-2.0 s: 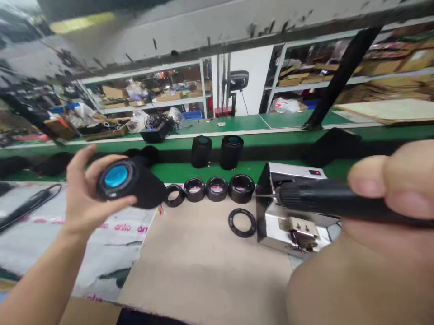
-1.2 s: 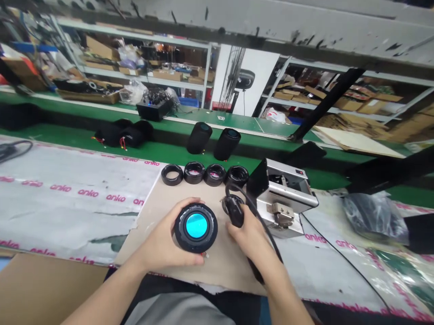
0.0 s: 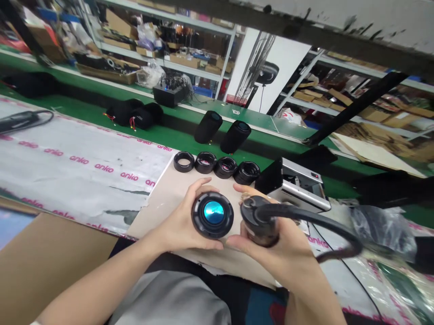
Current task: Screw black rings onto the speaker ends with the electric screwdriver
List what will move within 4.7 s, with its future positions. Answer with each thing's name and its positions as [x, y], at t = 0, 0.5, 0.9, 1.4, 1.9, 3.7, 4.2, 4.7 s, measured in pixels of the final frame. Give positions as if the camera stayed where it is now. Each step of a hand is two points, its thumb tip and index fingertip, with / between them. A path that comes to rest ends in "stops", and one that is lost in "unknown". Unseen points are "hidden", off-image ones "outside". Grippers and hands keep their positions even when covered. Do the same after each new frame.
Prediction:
black electric screwdriver: [259, 221] [248, 219] [245, 221] [249, 216] [256, 216] hidden hidden outside
black cylindrical speaker with blue end: [213, 216] [213, 214] [212, 216] [213, 215] [211, 216] [265, 227] stops
black plastic ring: [214, 214] [214, 212] [213, 214] [213, 213] [212, 215] [267, 227] stops
left hand: [224, 252]/[209, 179] [227, 251]/[208, 175] [221, 263]/[212, 180] [223, 249]/[220, 192] [224, 246]/[218, 193] [278, 254]/[268, 205] [279, 256]/[270, 206] [283, 256]/[268, 205]
right hand: [225, 233]/[234, 190] [219, 230]/[228, 198] [217, 234]/[223, 197] [224, 227]/[231, 201] [228, 227]/[233, 198] unknown

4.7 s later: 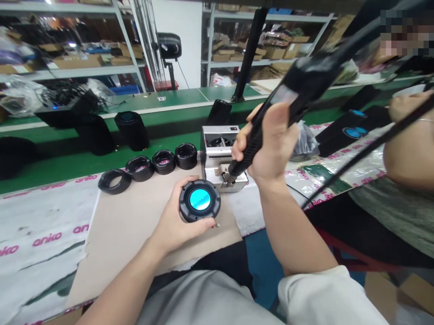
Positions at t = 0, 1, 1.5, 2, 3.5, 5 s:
black electric screwdriver: [278, 110] hidden hidden [287, 108] hidden hidden
black cylindrical speaker with blue end: [199, 201] [193, 199] [184, 210] [198, 202] [199, 202] outside
black plastic ring: [200, 200] [196, 197] [198, 198] [200, 198] [201, 199] outside
left hand: [217, 219]/[197, 180] [217, 214]/[201, 180] [216, 213]/[202, 178] [215, 217]/[197, 179] [219, 220]/[198, 172] [24, 183]/outside

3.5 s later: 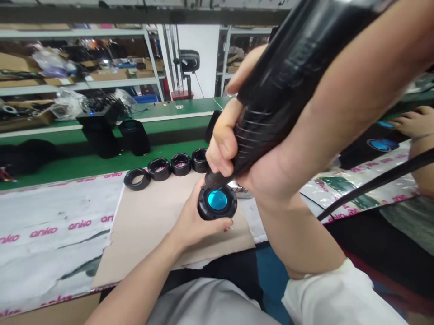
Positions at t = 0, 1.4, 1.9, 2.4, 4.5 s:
black cylindrical speaker with blue end: [217, 202] [50, 181] [35, 158] stops
black cylindrical speaker with blue end: [102, 140] [102, 140] [94, 143] [69, 161] [165, 215]
black plastic ring: [218, 200] [41, 160] hidden hidden hidden
black plastic ring: hidden [160, 165] [160, 165] [160, 165] [161, 210]
left hand: [235, 221]/[215, 175] [69, 175]/[41, 171] [91, 129]/[59, 118] [80, 157]/[35, 140] [168, 232]/[123, 191]

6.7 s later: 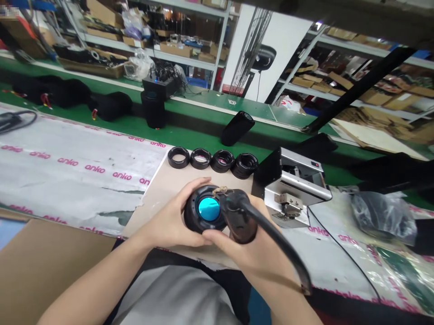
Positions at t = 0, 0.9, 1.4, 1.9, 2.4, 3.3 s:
black electric screwdriver: [239, 215] [237, 197] [239, 214] [230, 221] [245, 218] [243, 214]
left hand: [214, 245]/[211, 181] [206, 248]/[208, 177] [210, 247]/[208, 175] [213, 250]/[209, 180] [212, 251]/[213, 189] [217, 260]/[214, 185]
right hand: [209, 226]/[226, 195] [222, 228]/[209, 194] [207, 235]/[217, 194] [210, 235]/[218, 197] [208, 232]/[225, 200] [214, 233]/[225, 197]

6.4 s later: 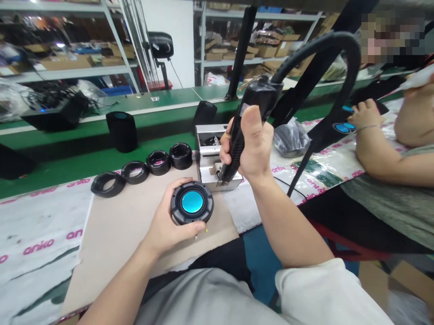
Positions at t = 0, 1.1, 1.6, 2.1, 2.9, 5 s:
black cylindrical speaker with blue end: [192, 204] [191, 200] [181, 208] [194, 199] [195, 201] [45, 166]
left hand: [208, 222]/[189, 181] [205, 233]/[191, 179] [208, 223]/[201, 196] [206, 222]/[192, 180] [206, 222]/[191, 180] outside

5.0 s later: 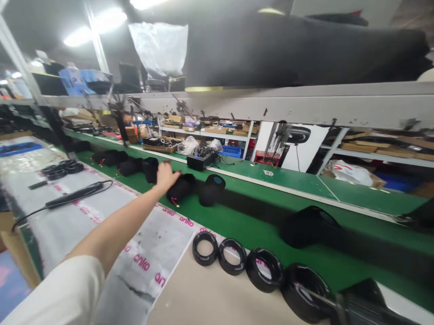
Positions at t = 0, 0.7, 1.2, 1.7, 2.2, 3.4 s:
black electric screwdriver: hidden hidden [207, 229] [203, 233] outside hidden
black cylindrical speaker with blue end: [151, 170] [146, 172] [165, 304] outside outside outside
black plastic ring: [205, 246] [205, 246] [202, 244] [203, 242] outside outside
left hand: [177, 168]/[171, 162] [156, 166]/[138, 159] outside/[161, 262] outside/[182, 264] outside/[208, 300] outside/[213, 305]

